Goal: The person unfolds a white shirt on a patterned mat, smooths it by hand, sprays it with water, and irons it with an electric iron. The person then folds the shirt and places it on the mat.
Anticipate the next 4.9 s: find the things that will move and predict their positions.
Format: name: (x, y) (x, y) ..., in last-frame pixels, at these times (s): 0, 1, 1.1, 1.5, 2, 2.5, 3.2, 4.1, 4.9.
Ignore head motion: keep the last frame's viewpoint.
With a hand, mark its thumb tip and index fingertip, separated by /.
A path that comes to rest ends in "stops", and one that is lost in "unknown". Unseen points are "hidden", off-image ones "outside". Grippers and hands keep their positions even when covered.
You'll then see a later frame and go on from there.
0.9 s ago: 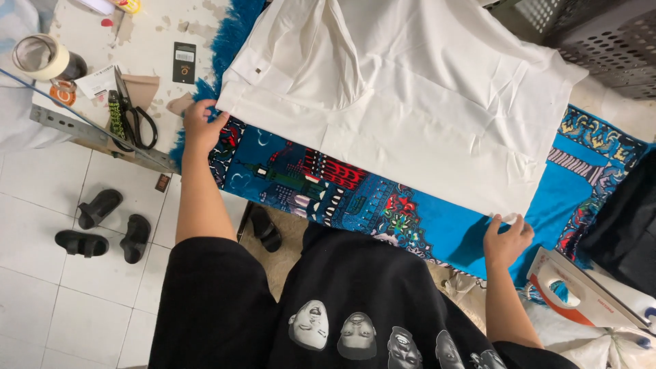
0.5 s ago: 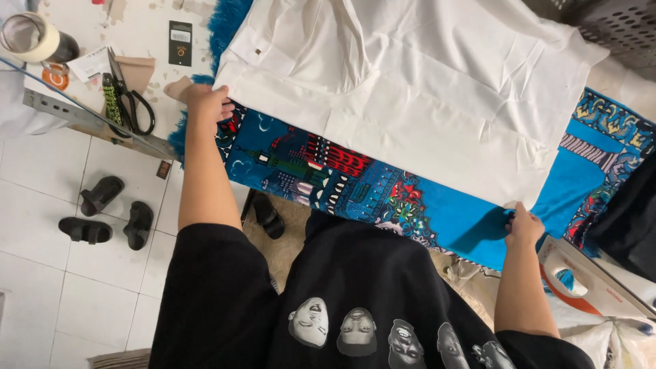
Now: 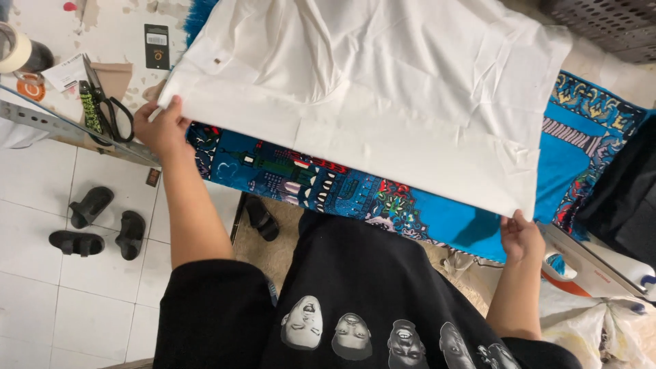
white shirt: (374, 87) (359, 114) (358, 112) (363, 102) (367, 102) (377, 100) (380, 99) (393, 89) (391, 114)
left hand: (179, 101)/(160, 105) (184, 158)/(176, 164) (186, 161)/(178, 166) (192, 155)/(177, 161) (259, 41)/(246, 22) outside outside outside (310, 172)/(305, 148)
right hand: (515, 212)/(520, 211) (490, 239)/(495, 242) (488, 241)/(493, 244) (486, 239)/(498, 244) (503, 126)/(512, 111) (551, 98)/(548, 95) (455, 60)/(453, 56) (516, 94)/(549, 83) (461, 209)/(487, 195)

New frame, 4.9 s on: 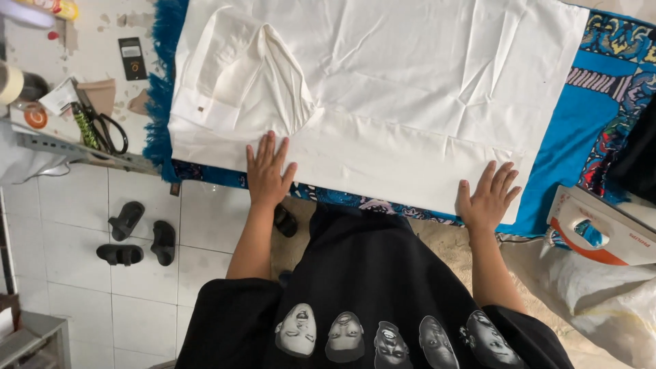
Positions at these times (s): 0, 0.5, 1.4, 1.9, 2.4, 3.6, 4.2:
white shirt: (369, 87) (361, 89) (352, 89) (333, 83) (329, 72) (336, 74) (342, 82)
left hand: (293, 160)/(285, 136) (197, 152)/(159, 147) (185, 148)/(173, 153) (188, 124)/(185, 117) (187, 129)/(186, 124) (200, 155)/(187, 156) (195, 155)/(183, 160)
right hand: (463, 181)/(493, 162) (461, 179)/(495, 161) (442, 187)/(470, 178) (227, 105)/(200, 76) outside (241, 66)/(246, 63) (361, 151)/(369, 127)

